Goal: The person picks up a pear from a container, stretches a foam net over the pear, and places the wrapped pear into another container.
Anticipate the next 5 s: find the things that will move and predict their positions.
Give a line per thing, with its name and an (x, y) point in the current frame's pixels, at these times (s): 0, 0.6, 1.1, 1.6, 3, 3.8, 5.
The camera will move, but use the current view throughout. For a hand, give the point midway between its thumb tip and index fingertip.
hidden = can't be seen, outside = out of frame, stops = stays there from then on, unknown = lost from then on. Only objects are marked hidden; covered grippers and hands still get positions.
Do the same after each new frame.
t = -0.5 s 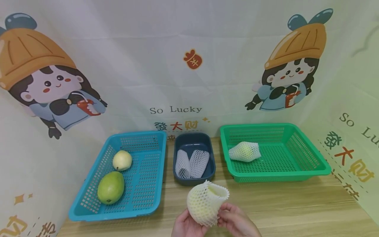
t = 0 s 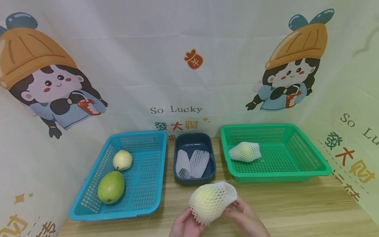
yellow pear in white foam net: (211, 203) (218, 201) (216, 204) (216, 203) (219, 201) (216, 198) (220, 199)
left hand: (194, 195) (198, 193) (195, 193) (194, 195) (194, 195) (201, 194) (180, 195)
right hand: (216, 195) (231, 181) (230, 195) unknown

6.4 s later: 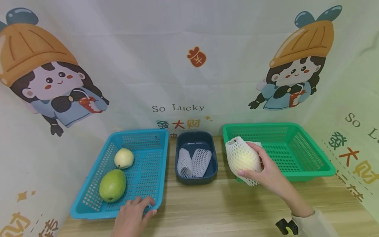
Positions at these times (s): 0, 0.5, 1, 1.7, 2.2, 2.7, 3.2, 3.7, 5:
yellow pear in white foam net: (244, 159) (247, 140) (253, 130) (269, 138) (278, 149) (286, 158) stops
right hand: (235, 154) (238, 138) (246, 130) (261, 136) (267, 146) (274, 151) (271, 149) (254, 138) (235, 172)

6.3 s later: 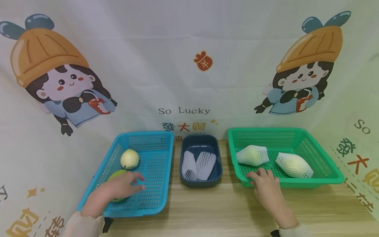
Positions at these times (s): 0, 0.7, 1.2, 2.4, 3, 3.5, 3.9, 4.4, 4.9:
green pear: (118, 184) (120, 186) (124, 186) (133, 176) (154, 155) (183, 162) (203, 187) (209, 206) (209, 208)
left hand: (144, 180) (126, 163) (130, 174) (141, 163) (160, 143) (187, 151) (204, 174) (210, 195) (209, 200)

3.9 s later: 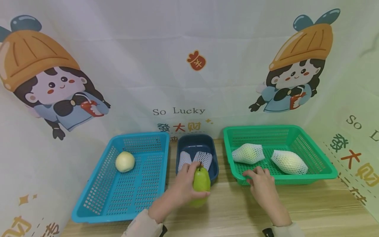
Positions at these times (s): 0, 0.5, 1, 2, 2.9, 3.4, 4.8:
green pear: (199, 187) (206, 206) (206, 208) (202, 215) stops
left hand: (200, 175) (207, 195) (206, 200) (201, 203) (183, 197) (163, 197) (153, 207)
right hand: (237, 174) (237, 174) (237, 174) (237, 174) (237, 173) (236, 173) (209, 165)

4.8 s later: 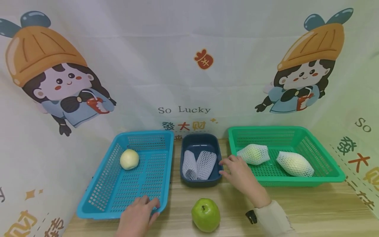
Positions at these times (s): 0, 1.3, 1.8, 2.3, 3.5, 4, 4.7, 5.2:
white foam net: (189, 165) (188, 166) (192, 166) (197, 163) (214, 177) (218, 189) (208, 200) (202, 203)
right hand: (214, 165) (186, 161) (191, 157) (196, 151) (212, 160) (212, 169) (198, 178) (192, 182)

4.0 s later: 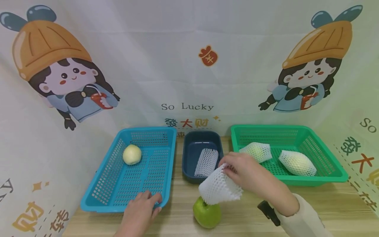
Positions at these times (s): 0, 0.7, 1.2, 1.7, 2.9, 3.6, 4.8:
green pear: (207, 213) (207, 213) (207, 213) (207, 213) (208, 210) (213, 210) (215, 209)
white foam net: (220, 186) (210, 197) (204, 199) (201, 204) (210, 206) (227, 206) (217, 171)
left hand: (159, 201) (159, 201) (159, 201) (178, 201) (206, 198) (210, 202) (210, 201)
right hand: (214, 166) (200, 174) (194, 179) (195, 181) (198, 185) (216, 183) (222, 170)

